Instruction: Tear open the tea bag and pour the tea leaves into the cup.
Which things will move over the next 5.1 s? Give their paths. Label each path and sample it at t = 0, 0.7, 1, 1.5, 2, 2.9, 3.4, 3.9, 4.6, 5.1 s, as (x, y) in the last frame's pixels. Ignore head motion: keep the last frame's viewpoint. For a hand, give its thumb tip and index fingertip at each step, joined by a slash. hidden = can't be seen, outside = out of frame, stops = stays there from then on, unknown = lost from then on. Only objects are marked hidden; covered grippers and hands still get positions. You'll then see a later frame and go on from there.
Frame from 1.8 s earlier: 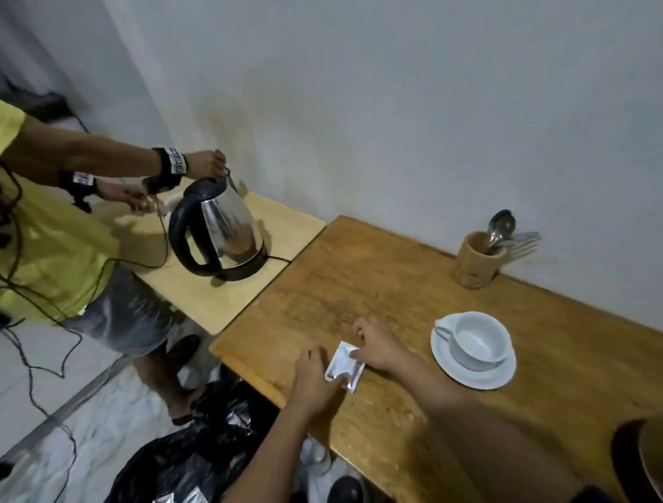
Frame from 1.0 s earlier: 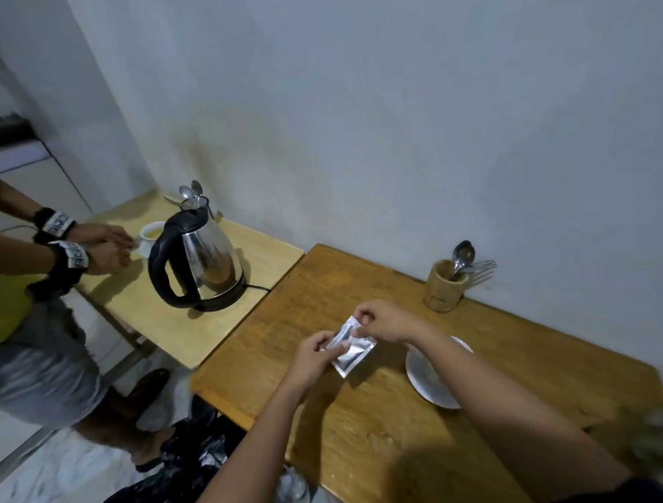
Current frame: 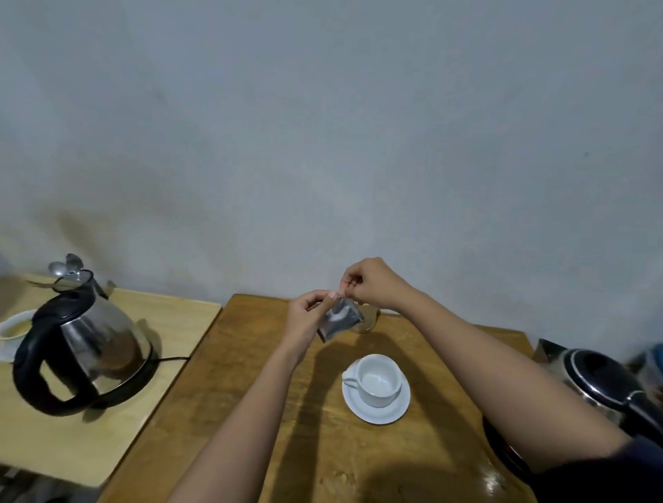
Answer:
silver foil tea sachet: (340, 318) (309, 323) (292, 327) (259, 321) (242, 325) (280, 328) (384, 314) (404, 349) (387, 363) (381, 365)
narrow silver foil strip: hidden hidden hidden hidden (283, 360) (271, 433) hidden hidden hidden hidden
left hand: (335, 294)/(341, 296) (307, 301)/(311, 304) (289, 305)/(295, 307) (259, 303)/(264, 305) (236, 306)/(240, 307) (270, 320)/(272, 313) (376, 308)/(374, 301) (397, 353)/(393, 338) (379, 358)/(379, 363) (375, 361)/(378, 363)
right hand: (347, 292)/(341, 296) (317, 299)/(315, 307) (298, 309)/(292, 312) (277, 321)/(275, 325) (288, 349)/(283, 354) (291, 346)/(294, 333) (395, 324)/(394, 322) (412, 354)/(410, 355) (395, 359)/(393, 364) (392, 357)/(387, 362)

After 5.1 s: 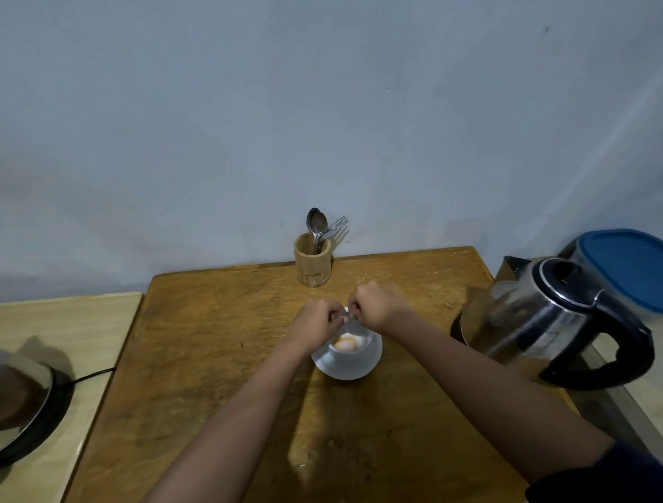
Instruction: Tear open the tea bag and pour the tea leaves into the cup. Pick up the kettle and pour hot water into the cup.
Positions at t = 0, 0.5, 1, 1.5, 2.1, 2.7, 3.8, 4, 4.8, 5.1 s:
silver foil tea sachet: (349, 323) (348, 325) (346, 329) (333, 316) (248, 426) (255, 433) (227, 424) (227, 424) (227, 424) hidden
steel electric kettle with black handle: (539, 322) (539, 322) (539, 322) (539, 322) (539, 322) (539, 322) (539, 322) (538, 327) (491, 300) (442, 320)
left hand: (341, 318)/(345, 319) (339, 317)/(343, 317) (336, 319)/(339, 319) (321, 309)/(322, 305) (230, 425)/(225, 411) (240, 428)/(230, 398) (319, 333)/(323, 337) stops
right hand: (359, 310)/(355, 316) (358, 312)/(356, 319) (356, 319)/(355, 322) (342, 306)/(340, 305) (253, 415)/(253, 407) (253, 428)/(253, 406) (658, 321)/(610, 332) (657, 337)/(610, 355) (574, 237)/(568, 274) (472, 238)/(490, 264)

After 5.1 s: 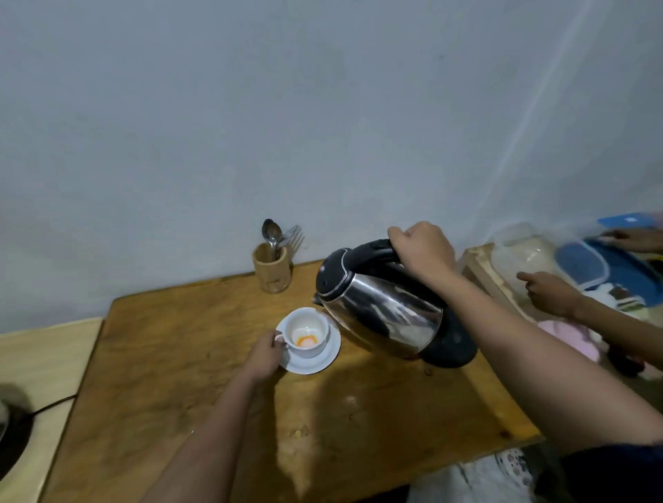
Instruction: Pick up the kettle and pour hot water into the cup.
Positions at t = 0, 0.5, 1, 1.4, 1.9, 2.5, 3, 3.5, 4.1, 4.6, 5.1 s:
steel electric kettle with black handle: (381, 306) (372, 310) (370, 303) (373, 302) (376, 302) (376, 298) stops
right hand: (395, 232)/(409, 251) (348, 238)/(364, 251) (329, 237)/(346, 248) (335, 238)/(351, 249) (342, 237)/(358, 249) (341, 234)/(359, 247) (338, 231)/(355, 244) (333, 235)/(349, 246) (330, 234)/(347, 248) (332, 238)/(348, 253) (333, 236)/(352, 252)

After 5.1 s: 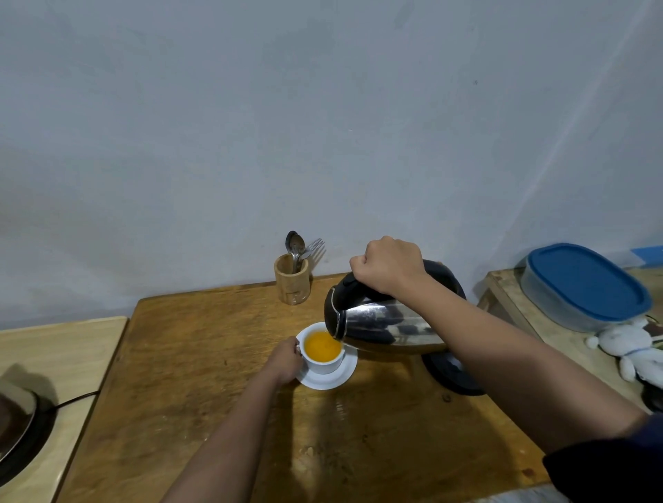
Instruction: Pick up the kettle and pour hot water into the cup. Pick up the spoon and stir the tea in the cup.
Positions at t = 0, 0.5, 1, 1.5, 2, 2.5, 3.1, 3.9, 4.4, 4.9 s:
steel electric kettle with black handle: (392, 316) (395, 321) (392, 331) (449, 302) (464, 312) (467, 319) (469, 328) (504, 331) stops
right hand: (359, 254)/(377, 271) (361, 257)/(378, 275) (416, 253)/(425, 275) (541, 270)/(527, 291) (567, 309)/(545, 323) (574, 320)/(560, 333) (590, 338)/(571, 351) (320, 262)/(315, 273) (294, 264)/(298, 265) (292, 259)/(299, 261)

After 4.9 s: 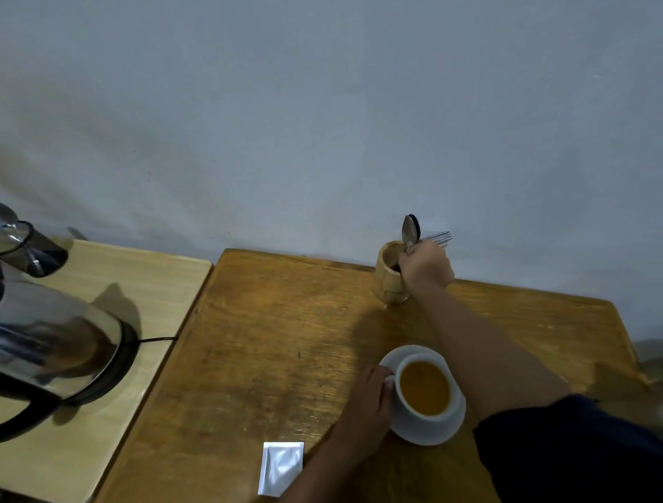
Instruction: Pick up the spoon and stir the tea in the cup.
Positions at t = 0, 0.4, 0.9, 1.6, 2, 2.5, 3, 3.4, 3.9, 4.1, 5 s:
metal spoon: (408, 249) (418, 231) (461, 326) (451, 383) (436, 379) (443, 401) (431, 397) (446, 416) (438, 404) (445, 414) (458, 404)
right hand: (405, 252)/(412, 256) (415, 231)/(413, 239) (463, 326)/(461, 332) (460, 371)/(456, 378) (439, 371)/(431, 371) (441, 395)/(436, 396) (438, 405)/(430, 404) (455, 423)/(443, 419) (446, 421)/(432, 417) (452, 428)/(439, 417) (455, 396)/(446, 389)

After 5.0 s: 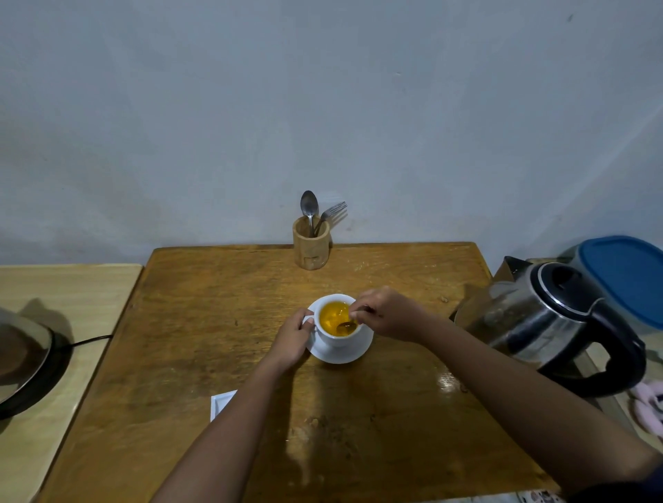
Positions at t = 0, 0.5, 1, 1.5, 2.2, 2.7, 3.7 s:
metal spoon: (356, 317) (343, 318) (359, 318) (364, 312) (377, 295) (409, 315) (395, 341)
right hand: (351, 309)/(347, 309) (339, 317)/(337, 318) (360, 317)/(353, 313) (369, 315)/(361, 311) (393, 284)/(387, 284) (426, 334)/(422, 327) (397, 366)/(397, 366)

